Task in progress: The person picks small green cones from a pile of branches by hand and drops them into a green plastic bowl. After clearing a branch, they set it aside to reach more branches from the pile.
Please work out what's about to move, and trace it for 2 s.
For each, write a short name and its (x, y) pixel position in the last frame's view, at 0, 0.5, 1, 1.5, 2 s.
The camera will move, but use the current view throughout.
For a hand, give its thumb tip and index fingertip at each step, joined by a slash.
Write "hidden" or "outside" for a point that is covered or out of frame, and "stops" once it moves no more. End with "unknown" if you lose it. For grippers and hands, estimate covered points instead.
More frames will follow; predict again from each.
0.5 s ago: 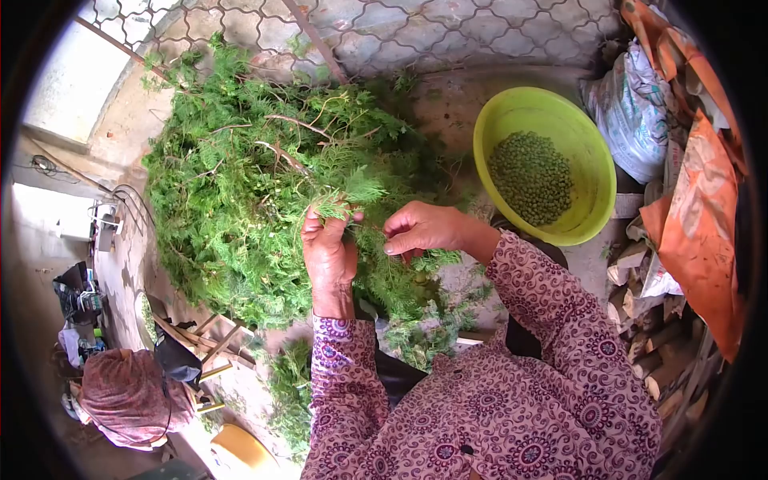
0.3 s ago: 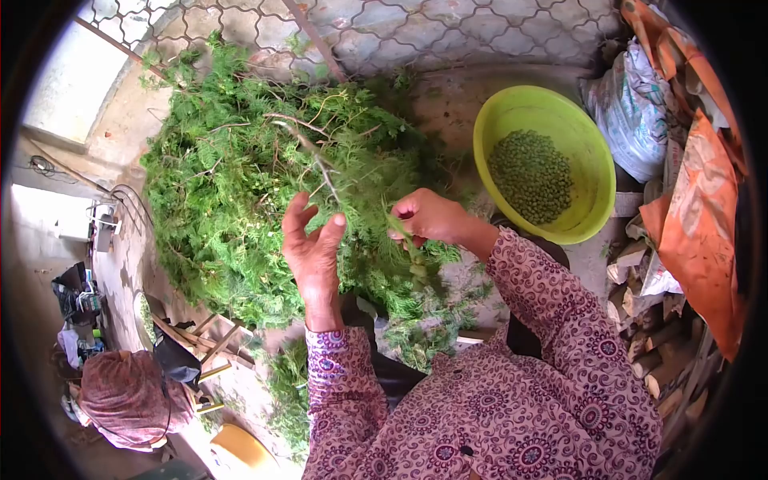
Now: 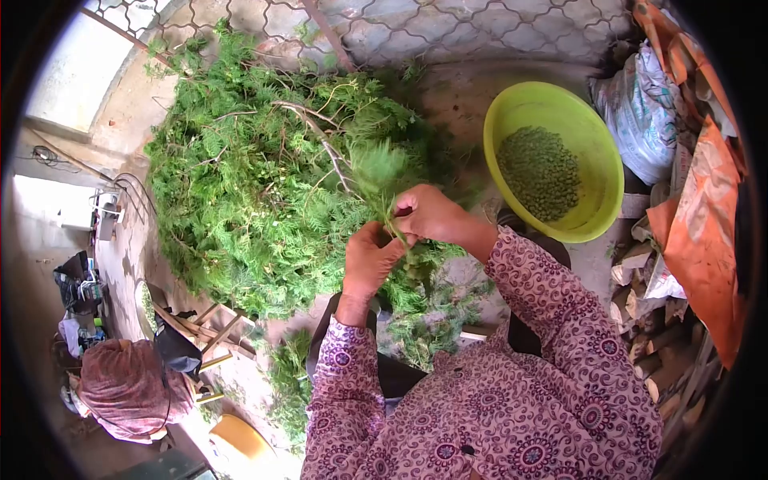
left hand: (409, 237)/(398, 227) (400, 251)/(402, 241) (395, 233)/(392, 229) (397, 228)/(400, 226) (391, 222)/(393, 217)
right hand: (391, 227)/(400, 228) (392, 223)/(397, 220) (406, 250)/(408, 239) (407, 241)/(415, 244) (408, 248)/(410, 238)

